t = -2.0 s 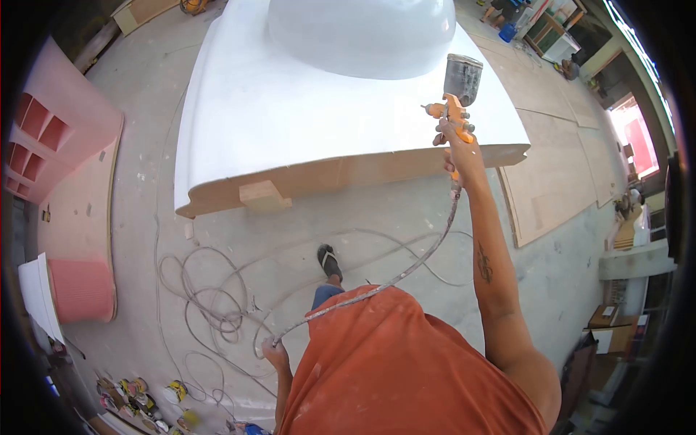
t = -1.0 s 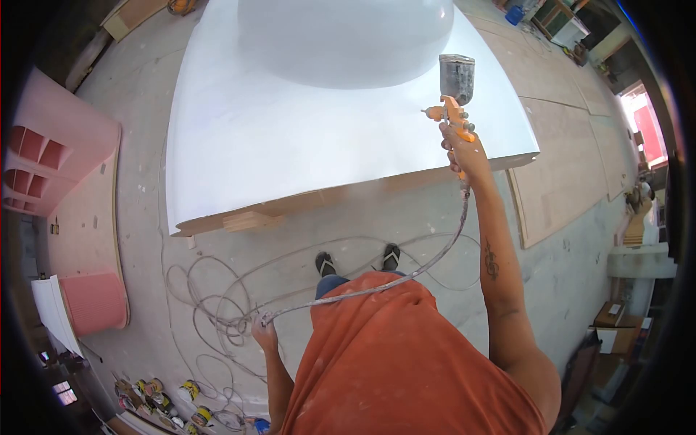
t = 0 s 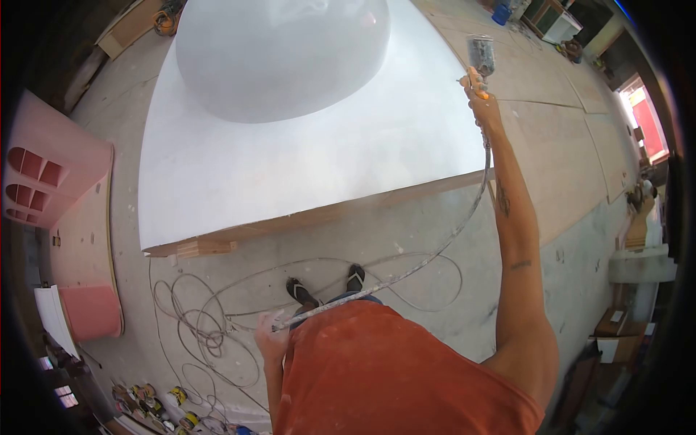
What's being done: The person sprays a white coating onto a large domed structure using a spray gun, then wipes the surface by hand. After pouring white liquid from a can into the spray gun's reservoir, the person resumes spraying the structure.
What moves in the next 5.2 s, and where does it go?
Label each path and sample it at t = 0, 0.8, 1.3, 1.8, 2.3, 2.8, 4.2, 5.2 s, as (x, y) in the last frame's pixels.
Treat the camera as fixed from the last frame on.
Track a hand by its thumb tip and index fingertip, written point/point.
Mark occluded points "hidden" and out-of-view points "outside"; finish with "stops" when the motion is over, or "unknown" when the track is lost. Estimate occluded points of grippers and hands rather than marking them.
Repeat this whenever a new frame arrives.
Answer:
orange spray gun with metal cup: (476, 82) (325, 138) (354, 130) (383, 111) (377, 119) (262, 192) (296, 180) (423, 143)
paint-covered air hose: (411, 273) (331, 355) (338, 333) (363, 277) (364, 281) (301, 334) (302, 317) (342, 283)
left hand: (288, 321)/(280, 314) (205, 349)/(199, 345) (212, 331)/(208, 327) (267, 295)/(264, 292) (258, 296)/(253, 292) (219, 322)/(215, 317) (214, 305)/(211, 302) (243, 286)/(240, 282)
right hand: (468, 85)/(472, 103) (320, 163)/(329, 178) (344, 152)/(356, 162) (376, 121)/(386, 130) (370, 134)/(378, 143) (263, 209)/(272, 215) (292, 196)/(301, 202) (409, 151)/(413, 161)

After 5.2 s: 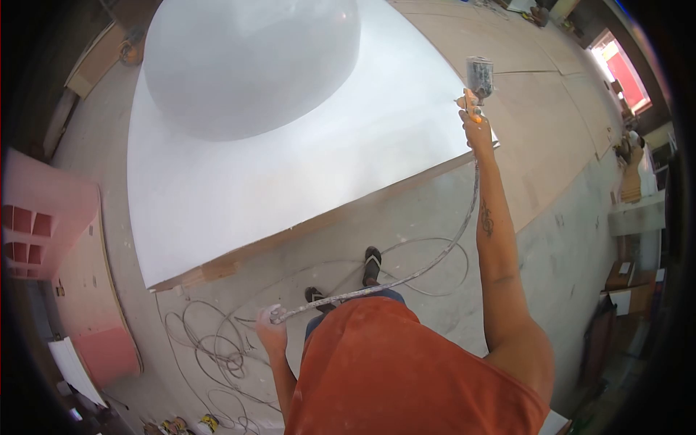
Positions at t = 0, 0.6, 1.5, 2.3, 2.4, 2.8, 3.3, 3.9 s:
orange spray gun with metal cup: (474, 101) (378, 147) (430, 154) (395, 162) (349, 182) (283, 226) (460, 151) (429, 173)
paint-covered air hose: (408, 279) (358, 323) (376, 326) (372, 336) (359, 342) (337, 356) (393, 316) (377, 334)
left hand: (282, 312)/(276, 307) (239, 334)/(235, 331) (251, 332)/(247, 329) (256, 339)/(250, 335) (251, 344)/(246, 339) (236, 348)/(231, 343) (263, 327)/(257, 323) (251, 332)/(247, 327)
right hand: (461, 111)/(465, 122) (367, 169)/(375, 177) (415, 174)/(422, 183) (384, 185)/(391, 190) (342, 209)/(352, 213) (283, 253)/(297, 257) (446, 167)/(449, 175) (415, 194)/(419, 197)

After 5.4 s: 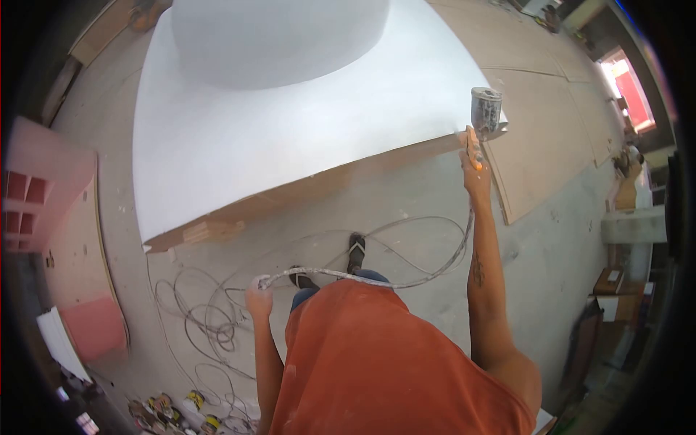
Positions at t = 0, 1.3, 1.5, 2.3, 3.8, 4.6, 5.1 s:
orange spray gun with metal cup: (477, 137) (515, 136) (517, 135) (313, 202) (465, 165) (397, 178) (522, 139)
paint-covered air hose: (400, 285) (422, 263) (425, 257) (336, 324) (387, 307) (358, 319) (416, 258)
left hand: (269, 286)/(265, 278) (293, 269)/(288, 261) (296, 270)/(290, 262) (226, 314)/(222, 311) (261, 278)/(257, 271) (237, 298)/(233, 291) (284, 270)/(281, 264)
right hand: (463, 154)/(465, 160) (502, 145)/(505, 151) (504, 143)/(507, 149) (312, 237)/(325, 242) (453, 186)/(457, 195) (386, 205)/(395, 214) (506, 146)/(507, 153)

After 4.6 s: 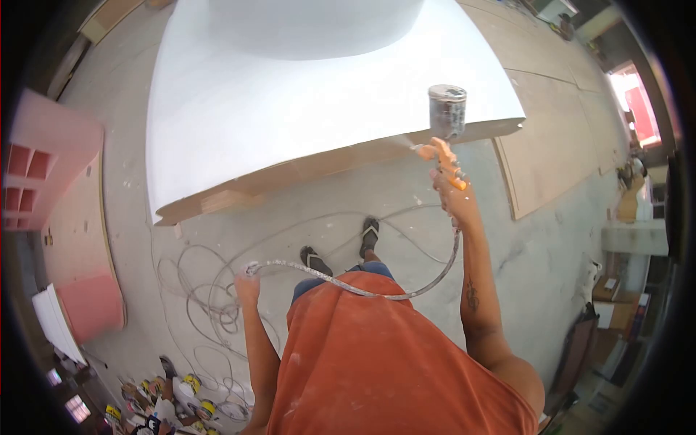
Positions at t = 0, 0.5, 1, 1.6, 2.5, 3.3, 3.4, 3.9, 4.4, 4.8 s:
orange spray gun with metal cup: (444, 149) (543, 132) (443, 128) (446, 115) (417, 110) (489, 95) (505, 92) (448, 85) (377, 88) (500, 79)
paint-covered air hose: (383, 296) (441, 237) (375, 286) (384, 277) (374, 279) (409, 240) (427, 225) (394, 252) (356, 268) (431, 215)
left hand: (258, 271)/(254, 263) (313, 242)/(309, 236) (258, 263)/(253, 266) (256, 265)/(252, 264) (264, 266)/(258, 263) (275, 251)/(271, 247) (291, 246)/(286, 240) (271, 254)/(265, 249) (246, 262)/(240, 261) (296, 236)/(289, 231)
right hand: (433, 173)/(439, 183) (528, 136)/(528, 143) (432, 150)/(437, 162) (432, 137)/(437, 147) (413, 132)/(417, 139) (476, 107)/(479, 117) (493, 100)/(495, 109) (439, 100)/(443, 109) (376, 109)/(382, 116) (489, 88)/(491, 96)

